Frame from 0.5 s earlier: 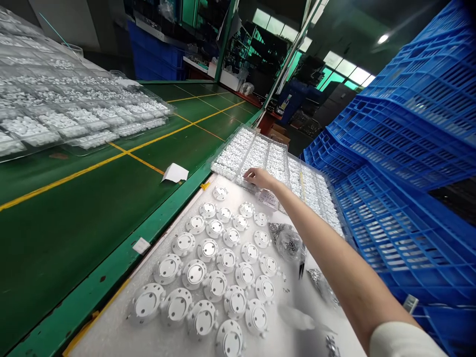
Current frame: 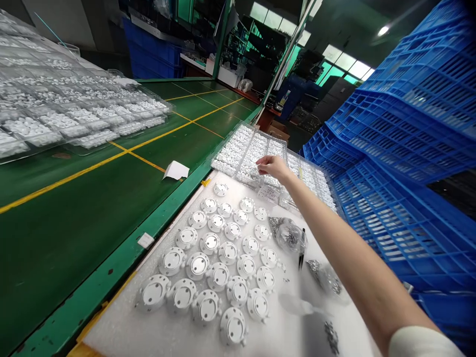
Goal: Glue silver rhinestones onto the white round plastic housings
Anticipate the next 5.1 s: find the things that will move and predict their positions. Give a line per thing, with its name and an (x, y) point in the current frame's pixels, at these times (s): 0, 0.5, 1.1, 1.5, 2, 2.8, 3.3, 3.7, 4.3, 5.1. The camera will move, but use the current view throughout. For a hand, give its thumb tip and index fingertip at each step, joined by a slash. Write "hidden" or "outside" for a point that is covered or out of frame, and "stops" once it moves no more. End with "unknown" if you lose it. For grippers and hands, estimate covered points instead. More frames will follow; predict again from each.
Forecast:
small white plastic piece: (257, 164) (273, 219) outside (310, 356) outside outside outside outside outside outside
right hand: (253, 162)/(254, 163) outside outside outside/(310, 353) outside outside outside outside outside outside

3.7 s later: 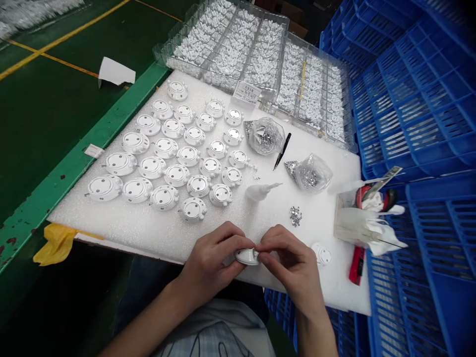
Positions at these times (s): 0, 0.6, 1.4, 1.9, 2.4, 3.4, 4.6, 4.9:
white round plastic housing: (248, 257) (245, 256) (248, 255) (252, 258) (255, 262) stops
left hand: (249, 250)/(257, 253) (247, 253)/(253, 255) (255, 258)/(253, 254) (257, 272)/(257, 252) (259, 279)/(262, 257) stops
right hand: (256, 254)/(256, 254) (249, 252)/(254, 253) (257, 262)/(256, 253) (264, 258)/(262, 248) (262, 264)/(267, 258) (266, 260)/(267, 258) (265, 261)/(265, 260) (266, 262)/(264, 261)

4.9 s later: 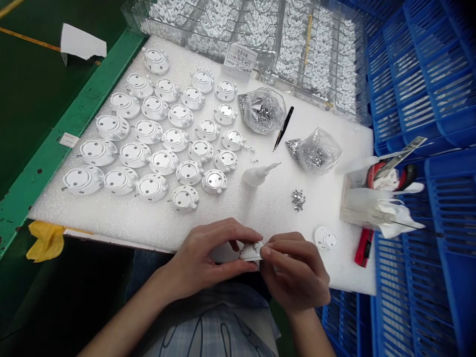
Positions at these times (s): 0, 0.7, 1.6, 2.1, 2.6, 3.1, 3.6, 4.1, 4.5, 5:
white round plastic housing: (252, 252) (259, 258) (260, 256) (259, 255) (260, 257) (260, 259) (259, 260) (252, 257) (249, 259) (246, 235)
translucent glue squeeze bottle: (256, 177) (256, 177) (256, 177) (256, 177) (256, 177) (256, 177) (256, 177) (256, 177) (298, 178) (356, 182)
left hand: (259, 268)/(262, 247) (264, 274)/(276, 254) (263, 271)/(272, 251) (264, 271)/(272, 251) (264, 276)/(275, 251) (263, 284)/(271, 253) (261, 286)/(267, 250) (252, 286)/(262, 252) (251, 289)/(263, 252) (238, 225)/(245, 219)
right hand: (263, 251)/(260, 252) (269, 253)/(269, 257) (269, 250)/(273, 256) (269, 250)/(272, 253) (269, 252)/(274, 256) (268, 252)/(273, 256) (261, 250)/(268, 252) (263, 193)/(282, 167) (297, 178)/(281, 166) (396, 175)/(338, 187)

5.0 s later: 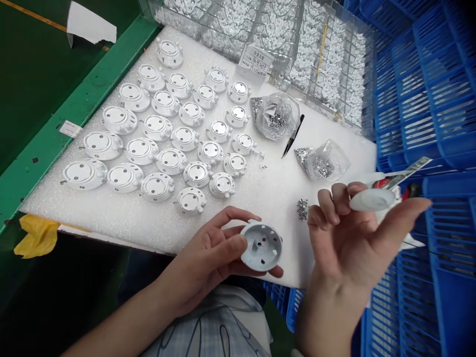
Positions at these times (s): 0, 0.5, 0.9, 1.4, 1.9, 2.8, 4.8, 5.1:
white round plastic housing: (261, 247) (260, 230) (261, 230) (262, 230) (261, 229) (255, 224) (287, 293) (283, 295)
translucent glue squeeze bottle: (373, 199) (354, 245) (347, 241) (347, 241) (347, 242) hidden (278, 196) (278, 196)
left hand: (255, 236)/(257, 228) (256, 215)/(255, 218) (254, 216)/(254, 218) (254, 215)/(255, 218) (254, 215)/(256, 218) (254, 210)/(250, 215) (289, 323)/(301, 288) (281, 332)/(297, 284)
right hand: (424, 199)/(354, 202) (353, 228)/(328, 258) (338, 222)/(326, 256) (335, 221)/(325, 253) (336, 221)/(328, 259) unknown

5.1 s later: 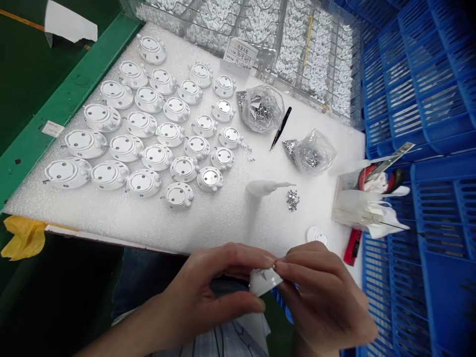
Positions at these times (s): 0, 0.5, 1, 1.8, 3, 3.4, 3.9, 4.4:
white round plastic housing: (265, 281) (265, 278) (267, 289) (265, 285) (263, 267) (261, 265) (260, 260) (260, 259)
left hand: (263, 316)/(277, 268) (261, 310)/(277, 265) (264, 331)/(286, 283) (260, 322)/(280, 275) (261, 296)/(275, 258) (261, 294)/(277, 259) (254, 293)/(275, 252) (256, 291)/(271, 249)
right hand: (277, 268)/(276, 268) (277, 266)/(278, 270) (280, 275)/(277, 274) (279, 274)/(276, 277) (272, 260)/(274, 255) (273, 257)/(273, 258) (270, 256)/(272, 251) (265, 262)/(273, 253)

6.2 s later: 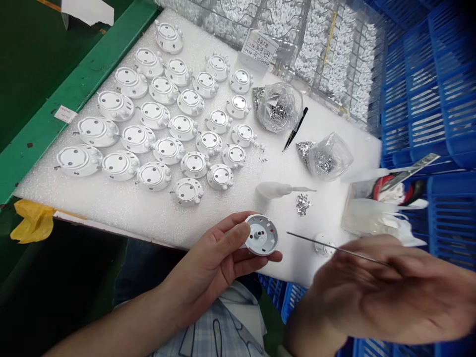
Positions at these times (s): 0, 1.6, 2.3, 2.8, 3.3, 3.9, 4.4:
white round plastic housing: (260, 235) (252, 227) (254, 231) (279, 270) (265, 266) (248, 271) (239, 249)
thin metal rod: hidden (350, 252) (438, 252) (416, 240) stops
left hand: (257, 219)/(261, 221) (241, 212)/(254, 220) (255, 220)/(253, 219) (283, 283)/(285, 254) (259, 279)/(278, 235) (243, 271)/(264, 241) (236, 248)/(245, 252)

